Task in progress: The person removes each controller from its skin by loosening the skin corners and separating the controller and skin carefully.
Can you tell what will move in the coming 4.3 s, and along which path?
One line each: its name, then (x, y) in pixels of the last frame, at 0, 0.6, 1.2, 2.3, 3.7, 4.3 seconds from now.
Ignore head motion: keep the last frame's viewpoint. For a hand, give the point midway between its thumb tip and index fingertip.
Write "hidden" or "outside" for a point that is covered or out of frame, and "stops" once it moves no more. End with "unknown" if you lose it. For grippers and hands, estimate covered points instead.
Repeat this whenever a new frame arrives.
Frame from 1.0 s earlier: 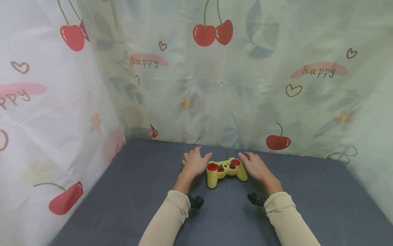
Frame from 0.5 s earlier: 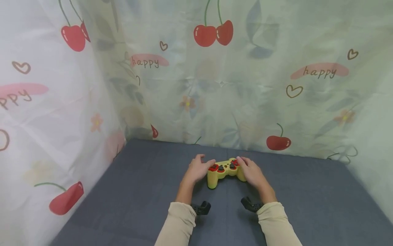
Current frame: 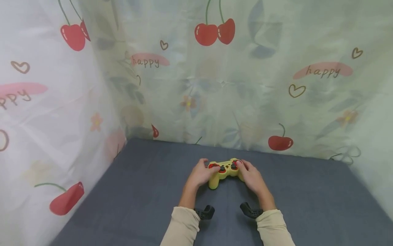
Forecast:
red game controller in yellow silicone skin: (227, 169) (226, 168) (227, 166) (231, 161) (224, 165) (225, 166)
left hand: (213, 161) (214, 163) (214, 157) (219, 148) (220, 161) (218, 154)
right hand: (238, 159) (238, 161) (241, 157) (243, 155) (232, 167) (232, 167)

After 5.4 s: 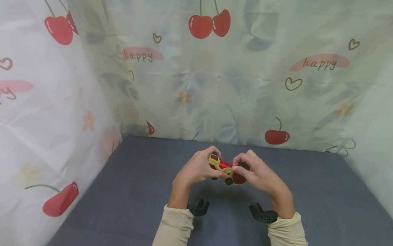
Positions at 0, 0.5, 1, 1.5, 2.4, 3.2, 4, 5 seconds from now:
red game controller in yellow silicone skin: (225, 170) (223, 173) (222, 173) (227, 172) (227, 160) (229, 158) (224, 164) (224, 159)
left hand: (223, 165) (221, 168) (221, 167) (222, 169) (223, 158) (223, 156) (218, 159) (219, 158)
right hand: (233, 168) (228, 174) (226, 176) (235, 170) (233, 166) (237, 153) (232, 160) (233, 160)

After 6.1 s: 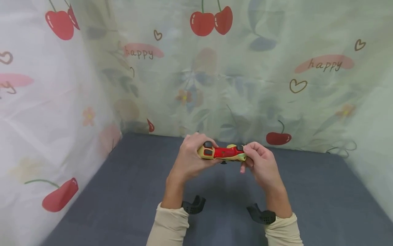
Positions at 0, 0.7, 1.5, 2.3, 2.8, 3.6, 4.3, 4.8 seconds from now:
red game controller in yellow silicone skin: (222, 153) (218, 151) (217, 148) (215, 149) (214, 147) (216, 149) (235, 158) (234, 163)
left hand: (218, 152) (215, 149) (214, 145) (210, 143) (208, 141) (211, 145) (230, 153) (229, 160)

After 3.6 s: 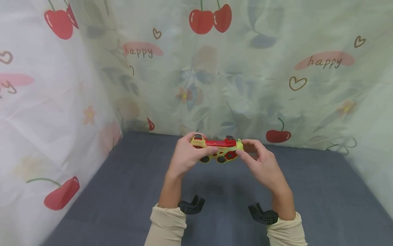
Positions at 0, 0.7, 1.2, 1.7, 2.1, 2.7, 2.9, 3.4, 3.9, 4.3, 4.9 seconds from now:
red game controller in yellow silicone skin: (216, 148) (235, 156) (233, 161) (237, 164) (235, 164) (228, 167) (227, 169) (227, 170) (227, 167) (225, 167) (226, 163)
left hand: (211, 143) (229, 151) (229, 158) (231, 160) (228, 159) (218, 155) (215, 156) (216, 152) (213, 148) (213, 147) (212, 145)
right hand: (237, 147) (242, 148) (241, 151) (243, 151) (241, 152) (234, 157) (232, 158) (234, 158) (234, 157) (233, 157) (233, 149)

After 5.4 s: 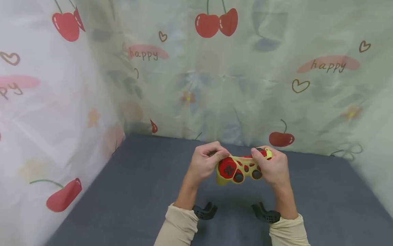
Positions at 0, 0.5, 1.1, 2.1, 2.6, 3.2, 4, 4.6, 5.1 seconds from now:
red game controller in yellow silicone skin: (245, 166) (250, 162) (243, 160) (236, 150) (232, 148) (229, 148) (235, 155) (231, 150) (231, 146)
left hand: (228, 154) (232, 158) (226, 156) (227, 148) (222, 145) (214, 146) (224, 148) (222, 145) (222, 141)
right hand: (252, 152) (259, 152) (256, 153) (248, 140) (250, 144) (247, 156) (252, 161) (250, 148) (258, 144)

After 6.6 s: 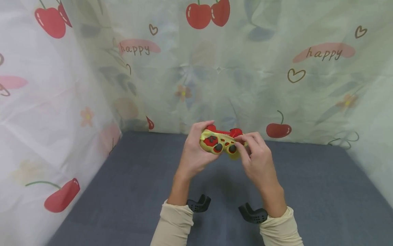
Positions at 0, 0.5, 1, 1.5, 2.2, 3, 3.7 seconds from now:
red game controller in yellow silicone skin: (224, 141) (228, 147) (228, 147) (227, 144) (229, 144) (221, 135) (216, 132)
left hand: (218, 136) (221, 141) (220, 142) (220, 139) (223, 140) (213, 132) (208, 130)
right hand: (233, 142) (238, 148) (234, 154) (234, 153) (236, 154) (229, 150) (222, 145)

